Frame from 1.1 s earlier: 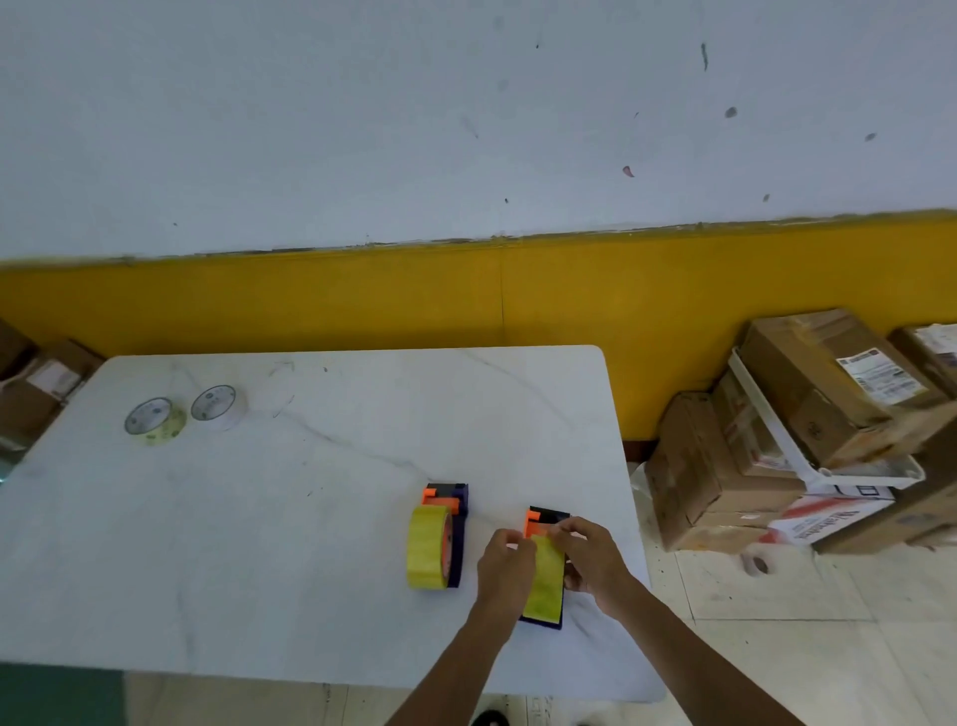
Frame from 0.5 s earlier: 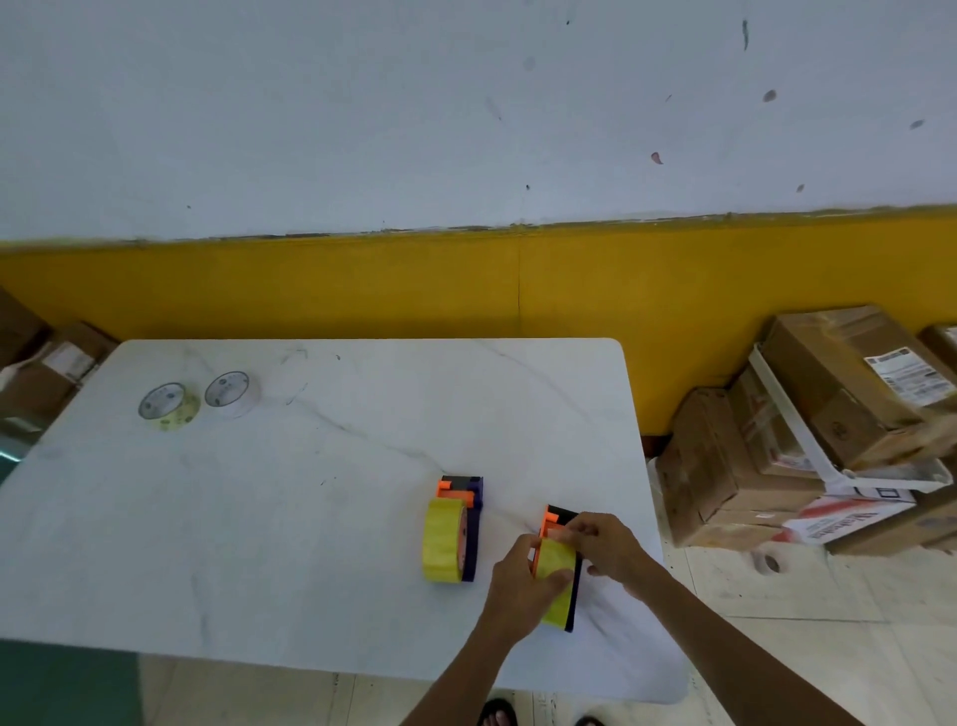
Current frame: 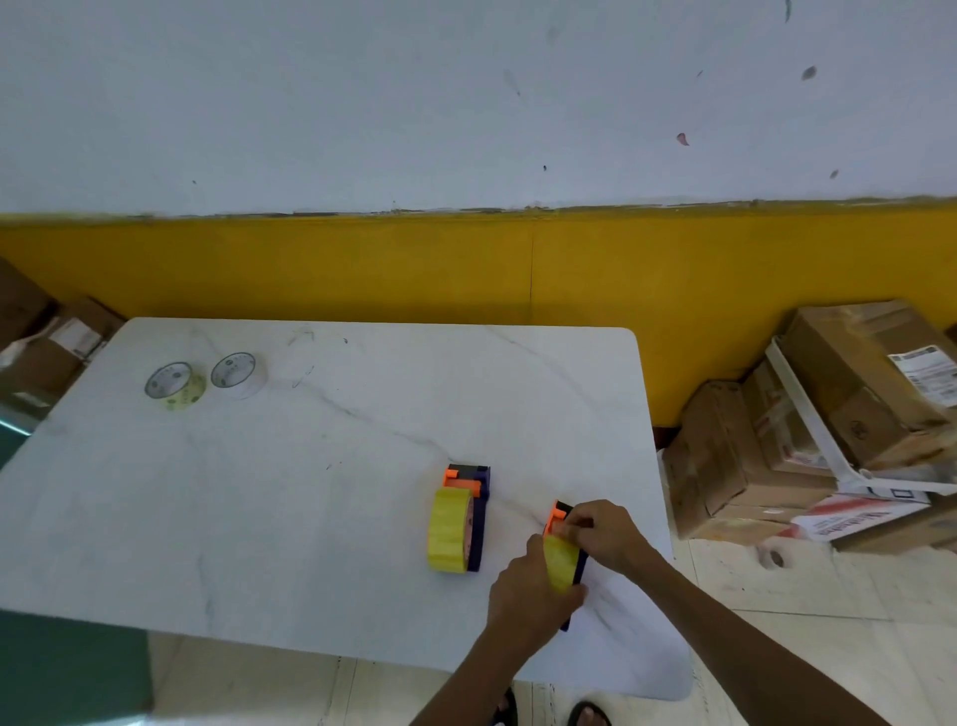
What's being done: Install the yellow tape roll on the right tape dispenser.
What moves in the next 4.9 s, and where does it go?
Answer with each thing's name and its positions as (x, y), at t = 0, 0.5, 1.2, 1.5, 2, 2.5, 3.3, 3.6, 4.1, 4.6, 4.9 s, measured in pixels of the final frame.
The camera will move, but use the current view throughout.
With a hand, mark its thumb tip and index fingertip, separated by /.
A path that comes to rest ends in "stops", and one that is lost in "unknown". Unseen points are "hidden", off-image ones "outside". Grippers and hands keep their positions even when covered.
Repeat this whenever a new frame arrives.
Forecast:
blue and orange tape dispenser with yellow tape roll: (564, 563) (563, 561) (559, 554) (560, 559) (559, 561) (551, 571) (570, 550) (565, 548) (555, 545) stops
left hand: (586, 589)/(548, 554) (574, 593)/(545, 557) (573, 592)/(536, 558) (586, 594)/(531, 569) (556, 617)/(532, 583) (551, 614)/(519, 597) (575, 594)/(554, 578) (572, 584)/(553, 573) (573, 556)/(542, 556) (577, 548)/(541, 547) (588, 542)/(536, 540)
right hand: (558, 524)/(562, 528) (566, 519)/(572, 529) (574, 515)/(575, 526) (589, 492)/(587, 498) (598, 470)/(601, 480) (592, 495)/(599, 510) (589, 532)/(565, 527) (590, 532)/(565, 528) (591, 616)/(580, 647) (607, 551)/(596, 562) (614, 566)/(594, 569)

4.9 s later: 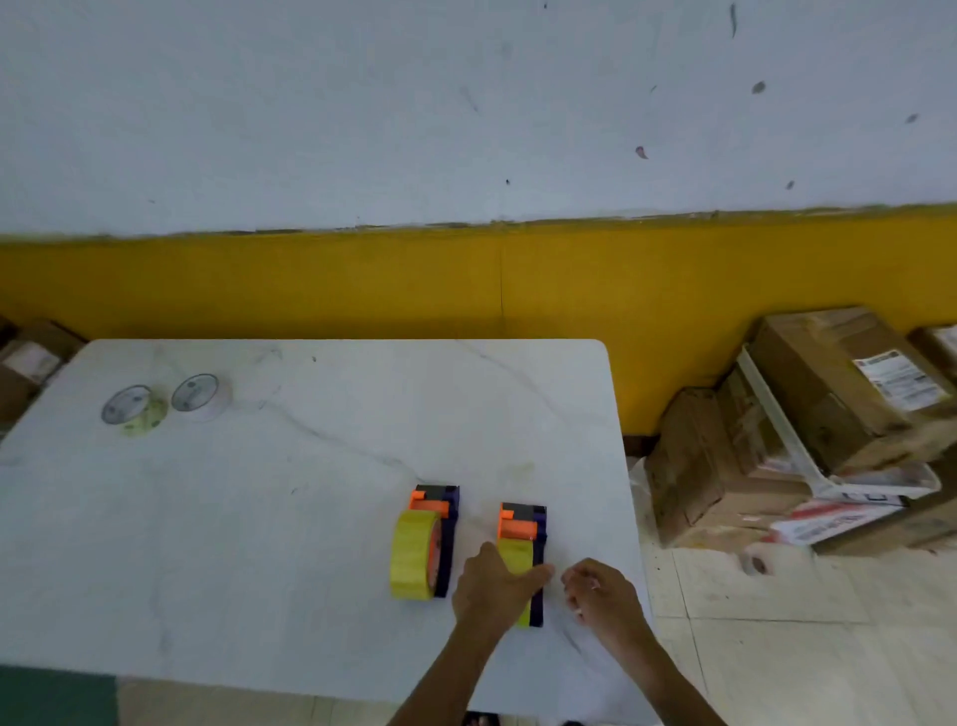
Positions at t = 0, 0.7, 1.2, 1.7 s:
left hand: (554, 564)/(502, 563) (542, 594)/(503, 585) (560, 562)/(522, 566) (558, 564)/(504, 558)
right hand: (582, 586)/(561, 592) (535, 472)/(518, 507) (521, 499)/(544, 512) (621, 541)/(645, 532)

